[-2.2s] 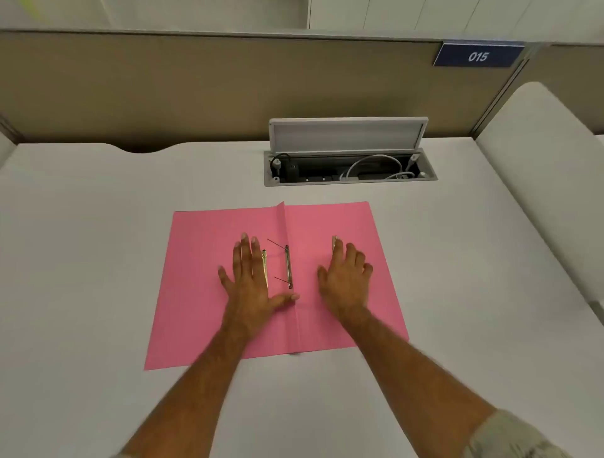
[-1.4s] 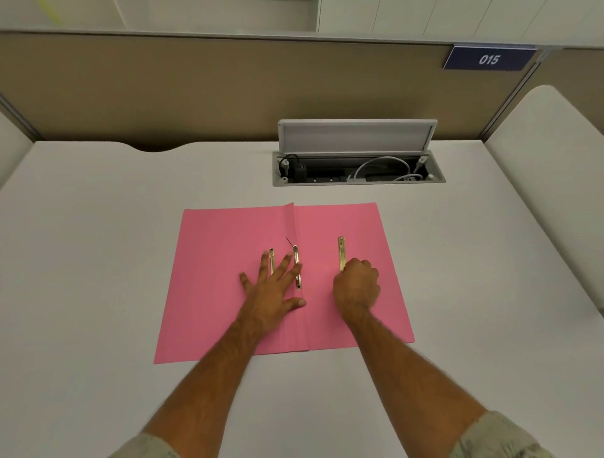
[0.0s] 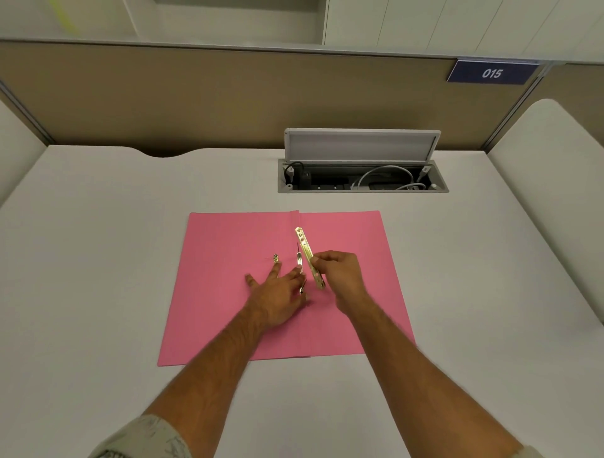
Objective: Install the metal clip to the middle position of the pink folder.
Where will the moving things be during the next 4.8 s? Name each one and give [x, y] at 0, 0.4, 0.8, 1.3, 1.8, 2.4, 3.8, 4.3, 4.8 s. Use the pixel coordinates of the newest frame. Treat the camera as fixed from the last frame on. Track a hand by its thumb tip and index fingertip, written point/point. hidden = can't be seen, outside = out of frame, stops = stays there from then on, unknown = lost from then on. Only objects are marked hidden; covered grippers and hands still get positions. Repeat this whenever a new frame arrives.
gold metal clip bar: [310, 257] [306, 260] [305, 261] [300, 262] [301, 267] [300, 274] stops
left hand: [309, 295]/[305, 275] [306, 289]/[306, 276] [305, 284]/[307, 273] [306, 283]/[311, 273] [311, 307]/[308, 271] [311, 306]/[292, 262] [309, 307]/[304, 271] stops
right hand: [315, 262]/[312, 262] [311, 265]/[306, 264] [311, 266]/[306, 266] [306, 267]/[302, 267] [303, 274]/[300, 271] [296, 279]/[302, 277] [299, 251]/[296, 251] [298, 250]/[298, 249] [302, 249]/[302, 249]

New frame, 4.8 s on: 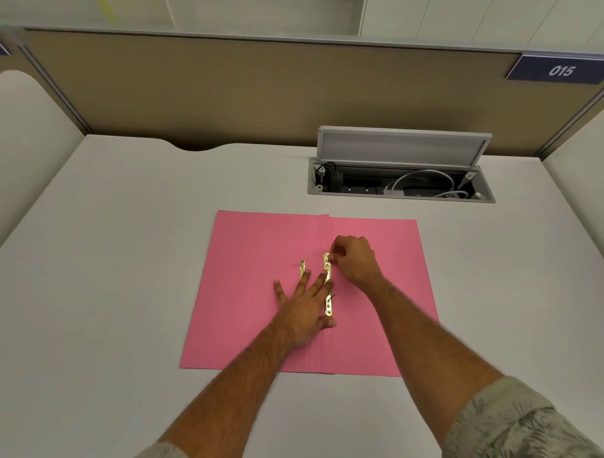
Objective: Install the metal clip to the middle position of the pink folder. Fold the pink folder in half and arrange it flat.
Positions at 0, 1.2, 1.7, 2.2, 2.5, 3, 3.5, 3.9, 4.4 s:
pink paper folder: [317, 291] [317, 291] [317, 291] [317, 291] [317, 291] [317, 291] [317, 291] [314, 282] [311, 269]
gold metal clip bar: [327, 284] [328, 284] [328, 284] [328, 284] [328, 284] [329, 284] [328, 283] [327, 275] [323, 262]
left hand: [336, 319]/[330, 278] [336, 319]/[331, 278] [333, 321]/[331, 275] [330, 327]/[330, 276] [325, 323]/[330, 277] [332, 327]/[330, 277] [323, 320]/[328, 273] [283, 292]/[273, 262] [249, 284]/[211, 265]
right hand: [330, 256]/[331, 256] [329, 243]/[333, 253] [329, 283]/[333, 288] [334, 312]/[330, 309] [328, 319]/[332, 315] [335, 321]/[334, 319] [326, 352]/[341, 294] [321, 336]/[333, 286] [321, 320]/[329, 274]

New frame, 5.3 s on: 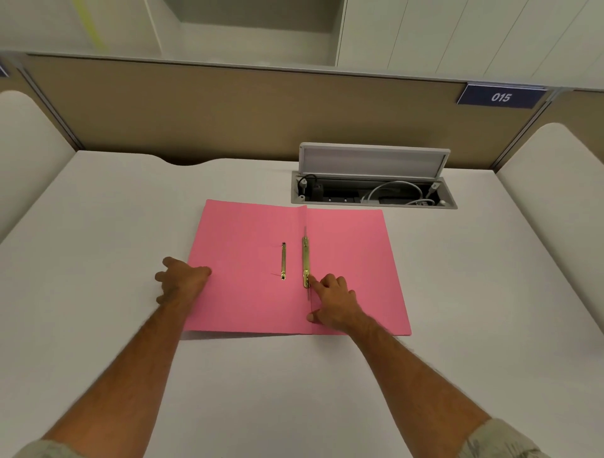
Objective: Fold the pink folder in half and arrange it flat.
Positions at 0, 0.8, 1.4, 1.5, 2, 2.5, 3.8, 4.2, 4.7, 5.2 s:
pink paper folder: [296, 268] [302, 264] [336, 265] [347, 264] [362, 259] [356, 261] [343, 257] [315, 227] [262, 199] [252, 201]
left hand: [211, 272]/[174, 269] [209, 227]/[213, 242] [321, 205]/[322, 219] [344, 207]/[340, 220] [379, 223]/[377, 229] [375, 253]/[347, 251] [308, 268]/[301, 255] [277, 236]/[267, 227] [221, 225]/[214, 205] [212, 221]/[210, 212]
right hand: [306, 316]/[312, 275] [309, 300]/[324, 258] [362, 225]/[368, 208] [375, 209]/[379, 196] [385, 210]/[381, 204] [396, 230]/[395, 228] [362, 288]/[394, 256] [360, 258]/[361, 248] [310, 223]/[311, 207] [291, 220]/[289, 203]

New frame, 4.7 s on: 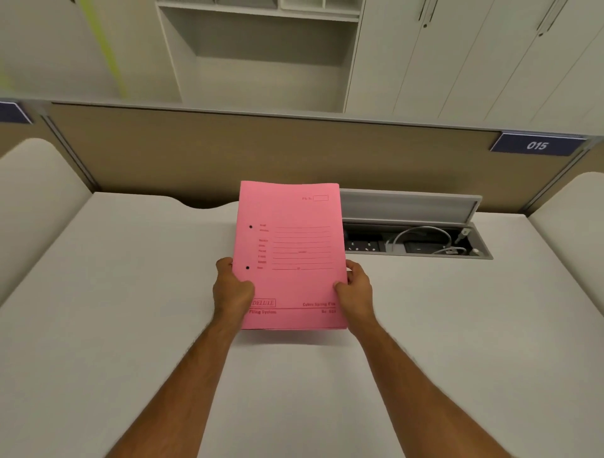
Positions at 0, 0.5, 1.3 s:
pink paper folder: [290, 255] [276, 252] [273, 249]
left hand: [246, 285]/[239, 263] [233, 274]/[231, 264] [236, 268]/[222, 254]
right hand: [341, 283]/[342, 263] [318, 275]/[315, 255] [307, 270]/[319, 256]

